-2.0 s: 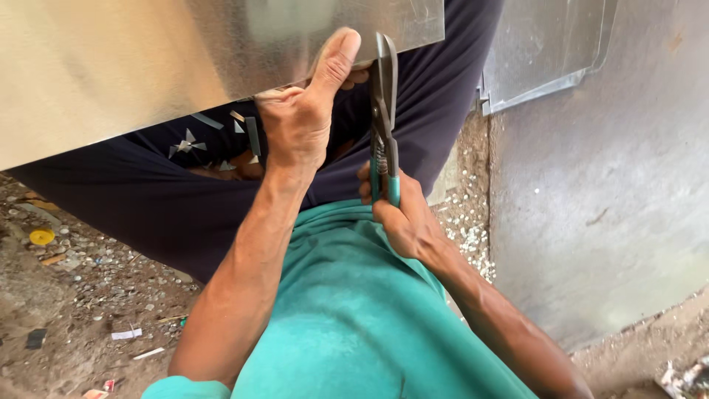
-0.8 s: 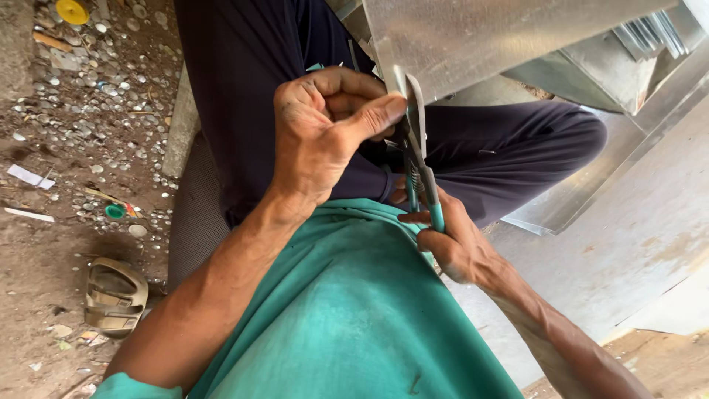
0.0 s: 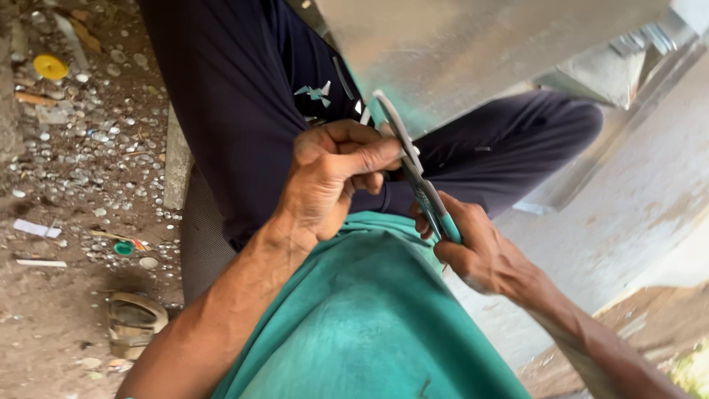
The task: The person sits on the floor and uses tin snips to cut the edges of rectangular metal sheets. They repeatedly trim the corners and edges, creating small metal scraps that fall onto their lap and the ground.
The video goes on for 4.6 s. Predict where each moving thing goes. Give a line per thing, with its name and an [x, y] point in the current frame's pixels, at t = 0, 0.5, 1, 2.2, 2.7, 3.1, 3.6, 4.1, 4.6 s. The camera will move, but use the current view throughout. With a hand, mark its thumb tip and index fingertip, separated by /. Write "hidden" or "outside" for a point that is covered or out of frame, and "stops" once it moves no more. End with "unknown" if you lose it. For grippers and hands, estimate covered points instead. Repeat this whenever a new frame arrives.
teal-handled tin snips: [415, 174] [419, 169] [477, 207] [463, 199] [458, 147] [442, 184] [452, 195] [454, 159] [431, 166]
rectangular metal sheet: [465, 50] [467, 53] [480, 45] outside [413, 3] [415, 15] [389, 24] [376, 25] [384, 37]
left hand: [388, 147]/[385, 147] [369, 148]/[361, 137] [483, 98]/[484, 56] [523, 93]/[516, 68] [505, 102]/[497, 79] [520, 124]/[499, 110] [390, 90]/[401, 84] [368, 118]/[366, 101] [370, 127]/[347, 104]
right hand: [446, 247]/[425, 225] [447, 230]/[439, 224] [447, 258]/[437, 241] [440, 254]/[431, 205] [432, 224]/[420, 199] [425, 246]/[415, 218] [457, 257]/[437, 224] [485, 234]/[453, 191] [475, 234]/[437, 197]

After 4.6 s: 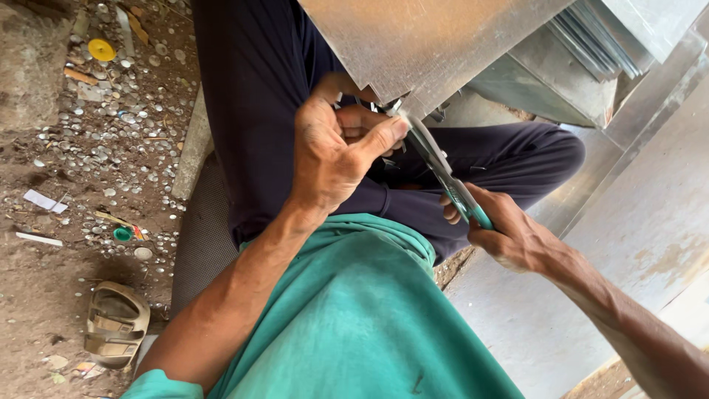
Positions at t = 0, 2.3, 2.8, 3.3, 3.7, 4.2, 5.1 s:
teal-handled tin snips: [443, 172] [454, 195] [444, 185] [445, 193] [459, 200] [436, 175] [457, 186]
rectangular metal sheet: [421, 39] [627, 181] stops
rectangular metal sheet: [654, 22] [654, 22] [654, 22] outside [565, 13] [517, 61] [329, 17]
right hand: [483, 239]/[447, 202] [440, 244]/[434, 238] [440, 235]/[434, 232] [441, 248]/[437, 236] [452, 263]/[439, 238] [430, 242]/[416, 211] [437, 256]/[431, 212]

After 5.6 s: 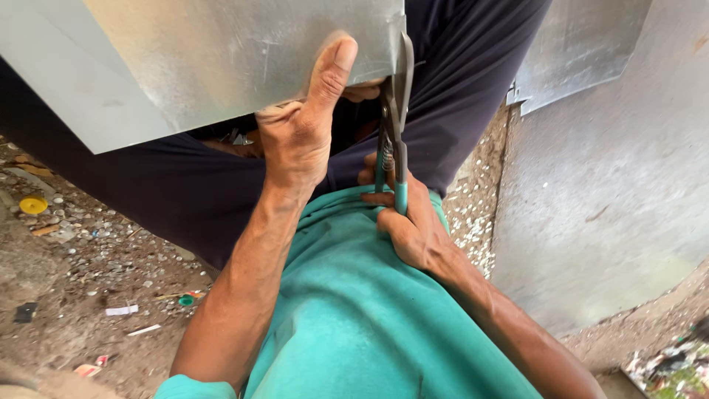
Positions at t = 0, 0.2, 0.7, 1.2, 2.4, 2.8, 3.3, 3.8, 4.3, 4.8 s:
teal-handled tin snips: [395, 127] [392, 129] [388, 116] [458, 126] [387, 179] [295, 149] [328, 122] [379, 178] [333, 162] [343, 155]
rectangular metal sheet: [199, 61] [197, 63] [188, 47] [140, 17] [208, 58] outside outside [248, 41] outside outside
left hand: [342, 68]/[342, 52] [347, 71]/[345, 51] [324, 77]/[321, 56] [202, 61]/[234, 51] [174, 118]/[167, 116] [177, 164]/[118, 124] [170, 151]/[140, 114] [118, 157]/[132, 142] [231, 139]/[219, 126] [218, 144]/[195, 138]
right hand: [391, 223]/[372, 161] [389, 221]/[369, 154] [391, 186]/[377, 166] [426, 209]/[413, 197] [419, 243]/[383, 206] [352, 207]/[316, 171] [384, 163]/[378, 162] [410, 232]/[388, 205] [372, 235]/[345, 203] [386, 201]/[394, 206]

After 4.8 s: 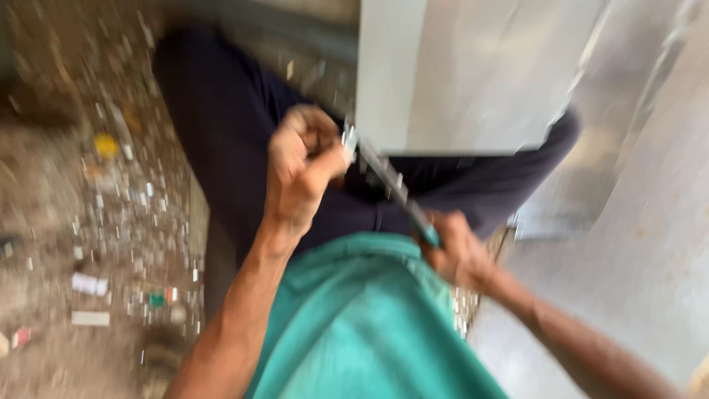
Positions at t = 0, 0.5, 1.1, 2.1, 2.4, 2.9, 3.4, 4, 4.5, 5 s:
teal-handled tin snips: [397, 191] [420, 220] [382, 166] [407, 166] [452, 199] [423, 177] [411, 174] [441, 178] [463, 182] [456, 173]
rectangular metal sheet: [471, 72] outside outside [375, 26] [321, 52] [451, 75] [416, 88] [418, 72] [399, 59] [405, 65]
left hand: [351, 139]/[333, 129] [493, 97]/[477, 89] [211, 88]/[210, 79] [196, 3]/[228, 38] [311, 50]/[326, 72] [368, 113]/[371, 108] [385, 111]/[386, 107] [394, 51]/[396, 62] [481, 106]/[477, 97] [480, 112]/[477, 101]
right hand: [422, 238]/[427, 244] [422, 256]/[419, 254] [422, 218]/[397, 197] [457, 197]/[452, 200] [452, 241]/[445, 242] [429, 248]/[404, 217] [412, 233]/[400, 214] [433, 240]/[416, 210] [436, 239]/[425, 208] [438, 232]/[427, 213]

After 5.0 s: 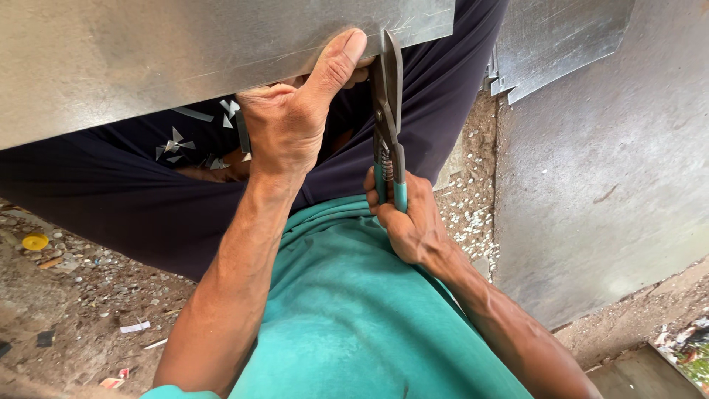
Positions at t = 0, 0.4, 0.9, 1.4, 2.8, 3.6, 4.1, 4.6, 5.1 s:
teal-handled tin snips: [389, 127] [366, 175] [272, 181] [275, 169] [361, 132] [330, 122] [335, 155] [325, 125] [368, 163]
rectangular metal sheet: [199, 53] [145, 68] [98, 118] [101, 99] [5, 55] [60, 80] [25, 94] [21, 106] [55, 91]
left hand: [350, 59]/[341, 43] [179, 82]/[169, 95] [129, 204]/[73, 166] [135, 189]/[95, 173] [135, 91]/[130, 54] [293, 75]/[291, 62] [234, 96]/[227, 81] [226, 102]/[219, 90] [250, 85]/[253, 90]
right hand: [390, 210]/[372, 190] [389, 245]/[363, 216] [328, 246]/[286, 203] [322, 221]/[310, 214] [363, 217]/[345, 184] [329, 215]/[313, 195] [346, 241]/[318, 189] [347, 206]/[339, 197] [387, 233]/[368, 212]

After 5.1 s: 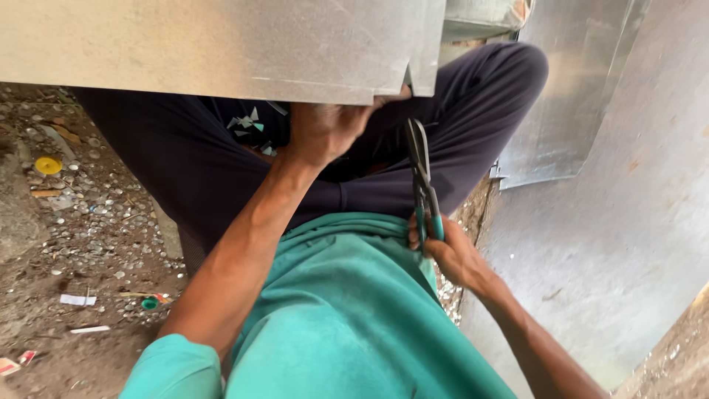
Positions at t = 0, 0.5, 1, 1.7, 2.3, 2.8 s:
teal-handled tin snips: [423, 186] [416, 187] [375, 187] [384, 206] [387, 168] [387, 176]
rectangular metal sheet: [227, 47] [228, 46] [313, 58] outside hidden outside
left hand: [386, 91]/[380, 96] [348, 70]/[342, 47] [289, 160]/[278, 117] [202, 131]/[204, 71] unknown
right hand: [429, 251]/[411, 229] [428, 250]/[409, 230] [413, 252]/[384, 223] [402, 247]/[401, 242] [398, 226]/[390, 221] [395, 235]/[385, 231]

